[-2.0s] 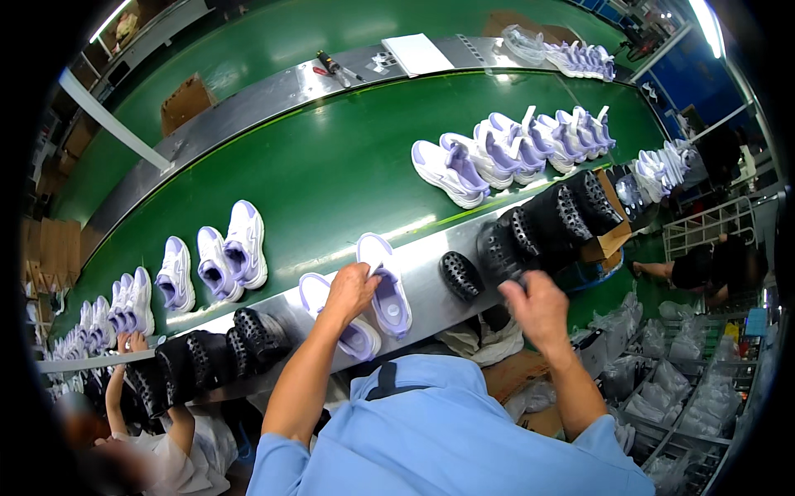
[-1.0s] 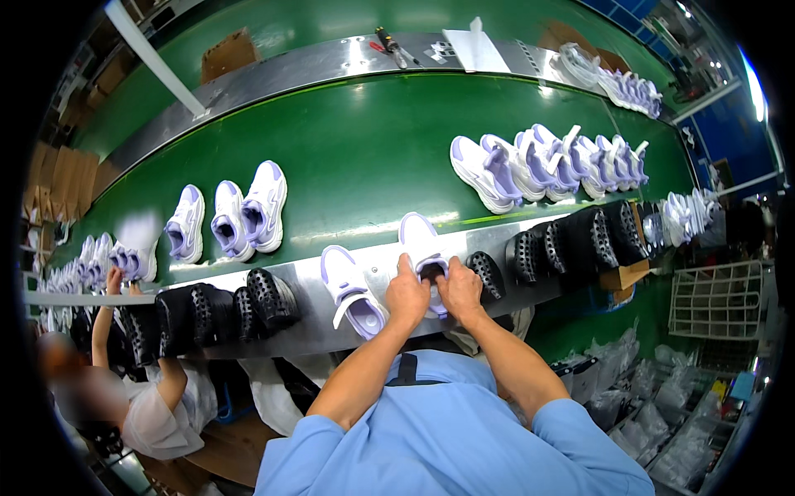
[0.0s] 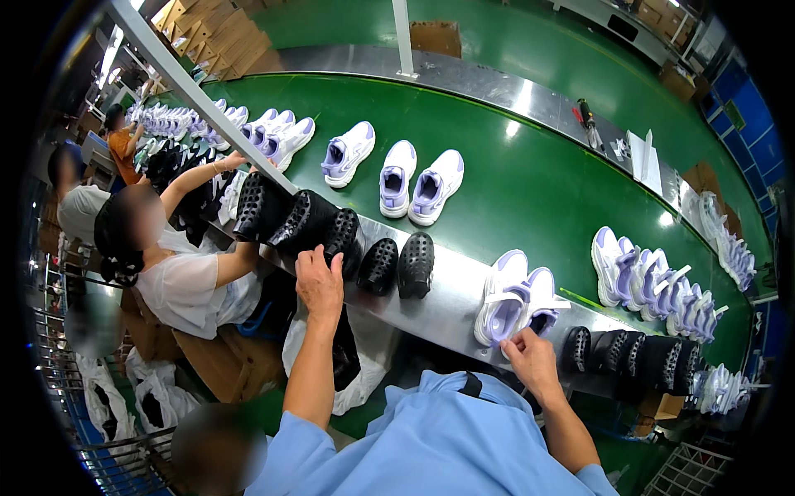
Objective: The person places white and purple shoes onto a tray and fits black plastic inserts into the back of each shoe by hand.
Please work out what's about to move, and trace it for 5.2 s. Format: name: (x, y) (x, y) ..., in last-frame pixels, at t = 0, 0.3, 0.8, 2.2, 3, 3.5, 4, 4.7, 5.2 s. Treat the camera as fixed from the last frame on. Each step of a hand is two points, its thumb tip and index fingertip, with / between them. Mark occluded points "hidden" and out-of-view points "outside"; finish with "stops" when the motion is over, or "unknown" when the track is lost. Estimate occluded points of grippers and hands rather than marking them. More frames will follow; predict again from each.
white and purple sneaker: (503, 298) (512, 283) (511, 289) (500, 287) (501, 289) (489, 282) (486, 284) (485, 291) (482, 308)
black perforated plastic insert: (339, 236) (473, 287) (491, 346) (497, 310) hidden hidden hidden hidden hidden
left hand: (341, 258)/(319, 246) (455, 325)/(448, 303) (494, 310)/(496, 308) (488, 315)/(486, 285) (480, 306)/(482, 285) (487, 307)/(487, 282) (482, 307)/(493, 290) (476, 324)/(481, 311) (466, 344)/(450, 327)
right hand: (506, 343)/(516, 346) (491, 309)/(479, 307) (489, 366)/(515, 355) (497, 313)/(515, 309) (492, 311)/(488, 303) (503, 301)/(505, 289) (513, 288)/(512, 292) (503, 298)/(503, 291) (498, 331)/(500, 324)

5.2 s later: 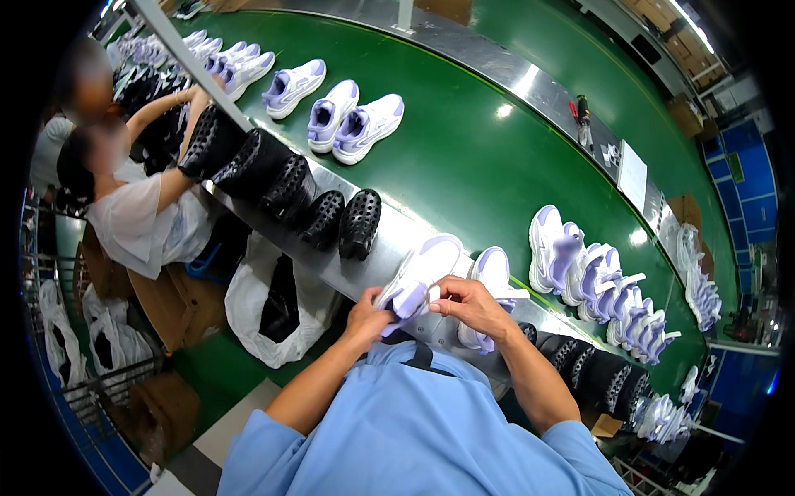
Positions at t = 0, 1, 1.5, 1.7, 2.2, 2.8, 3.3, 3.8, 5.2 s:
white and purple sneaker: (419, 278) (394, 328) (403, 272) (405, 257) (402, 259) stops
left hand: (396, 314)/(383, 292) (366, 323)/(385, 297) (382, 308)/(371, 294) (397, 298)/(382, 286) (407, 296)/(408, 290) (455, 296)/(454, 288) (458, 312)/(450, 302) (462, 298)/(450, 302) (471, 317)/(456, 313)
right hand: (429, 308)/(432, 300) (394, 332)/(402, 328) (413, 309)/(425, 302) (408, 296)/(423, 295) (446, 309)/(455, 315) (475, 313)/(484, 294) (468, 309)/(474, 294) (463, 313)/(463, 322) (477, 315)/(472, 319)

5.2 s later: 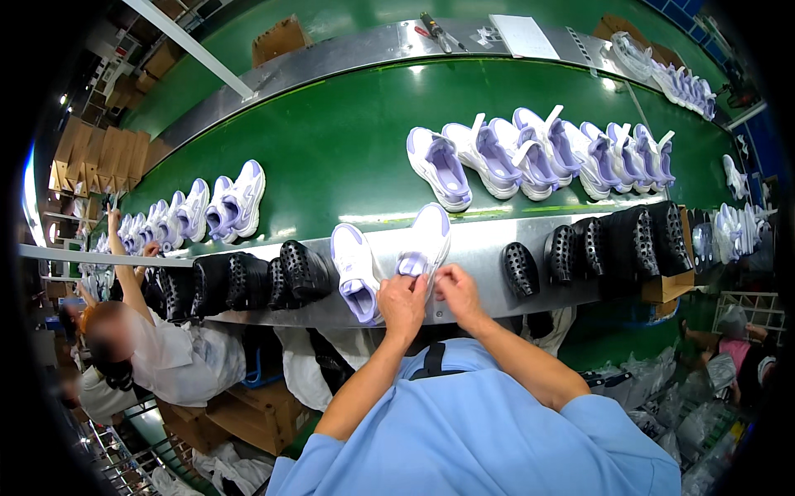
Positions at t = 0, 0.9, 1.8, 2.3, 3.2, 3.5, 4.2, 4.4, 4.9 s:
white and purple sneaker: (425, 246) (423, 256) (427, 250) (413, 259) (386, 203) (356, 172) stops
white and purple sneaker: (356, 272) (356, 272) (356, 272) (372, 262) (331, 213) (313, 181) stops
white and purple sneaker: (439, 167) (439, 167) (439, 167) (439, 167) (439, 167) (439, 167) (428, 158) (435, 185) (408, 247)
white and purple sneaker: (482, 159) (482, 159) (482, 159) (482, 159) (482, 159) (482, 159) (522, 122) (488, 173) (455, 249)
left hand: (426, 280)/(416, 285) (415, 277)/(415, 286) (411, 296)/(412, 282) (419, 320)/(415, 302) (394, 252)/(382, 245) (358, 207)/(346, 199) (448, 201)/(457, 188) (453, 226)/(462, 212) (432, 282)/(430, 254)
right hand: (435, 273)/(436, 279) (429, 273)/(433, 278) (442, 283)/(445, 268) (435, 290)/(429, 277) (512, 218)/(521, 191) (504, 203)/(503, 175) (532, 153)/(539, 144) (504, 216)/(510, 207) (539, 296)/(555, 285)

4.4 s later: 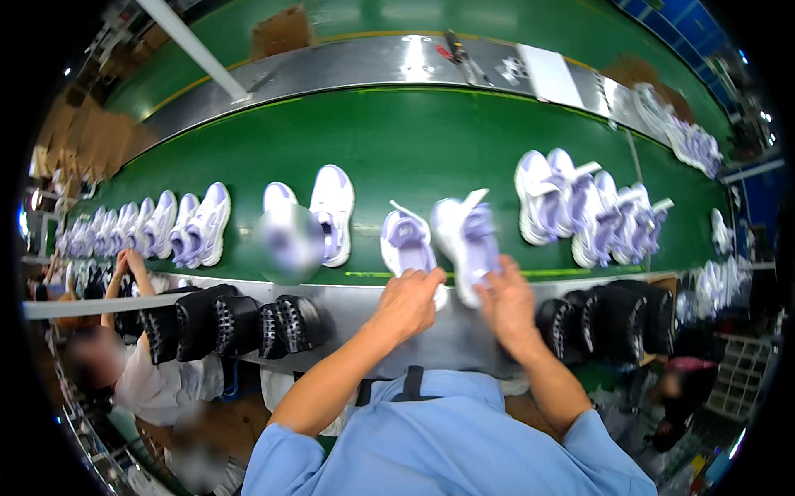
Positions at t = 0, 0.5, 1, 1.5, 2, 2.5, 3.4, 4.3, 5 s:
white and purple sneaker: (410, 250) (373, 318) (373, 314) (373, 314) (373, 314) (377, 317) (378, 339) (396, 302) (395, 304)
white and purple sneaker: (470, 246) (424, 324) (442, 320) (442, 316) (458, 315) (457, 311) stops
black perforated plastic insert: hidden (592, 322) (593, 324) (461, 363) (465, 336) hidden hidden hidden hidden
black perforated plastic insert: (226, 325) (226, 325) (226, 325) (226, 325) (226, 325) (226, 325) (219, 331) (415, 364) (411, 339)
left hand: (425, 295)/(436, 281) (397, 354)/(396, 329) (427, 317)/(420, 309) (437, 314)/(428, 309) (447, 334)/(441, 292) (419, 370)/(399, 342) (246, 355)/(222, 350) (395, 321)/(378, 306) (409, 315)/(414, 307)
right hand: (481, 286)/(489, 277) (506, 369)/(524, 359) (580, 337)/(597, 338) (466, 373)/(481, 377) (467, 343)/(486, 326) (465, 328)/(477, 320) (387, 366)/(396, 353) (421, 379)/(446, 374) (412, 334)/(418, 329)

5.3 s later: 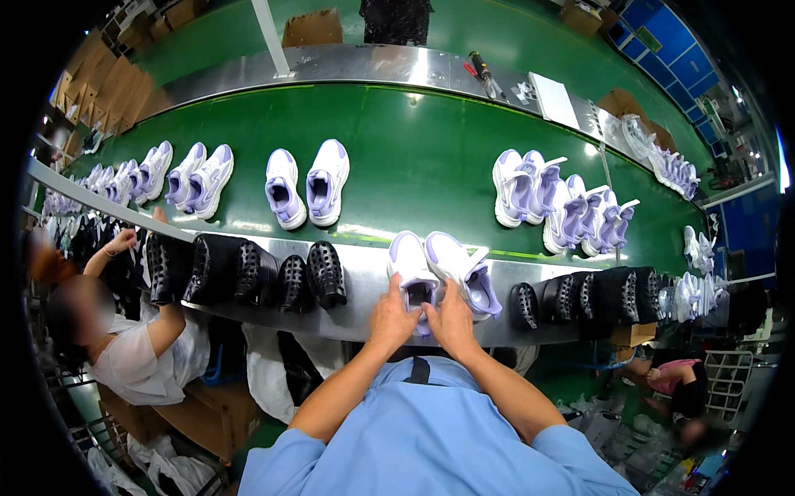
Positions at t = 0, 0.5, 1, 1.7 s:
left hand: (411, 306)/(399, 272) (392, 300)/(387, 288) (410, 303)/(413, 288) (409, 317)/(412, 310)
right hand: (427, 303)/(444, 292) (423, 293)/(409, 279) (420, 265)/(413, 269) (426, 264)/(423, 279)

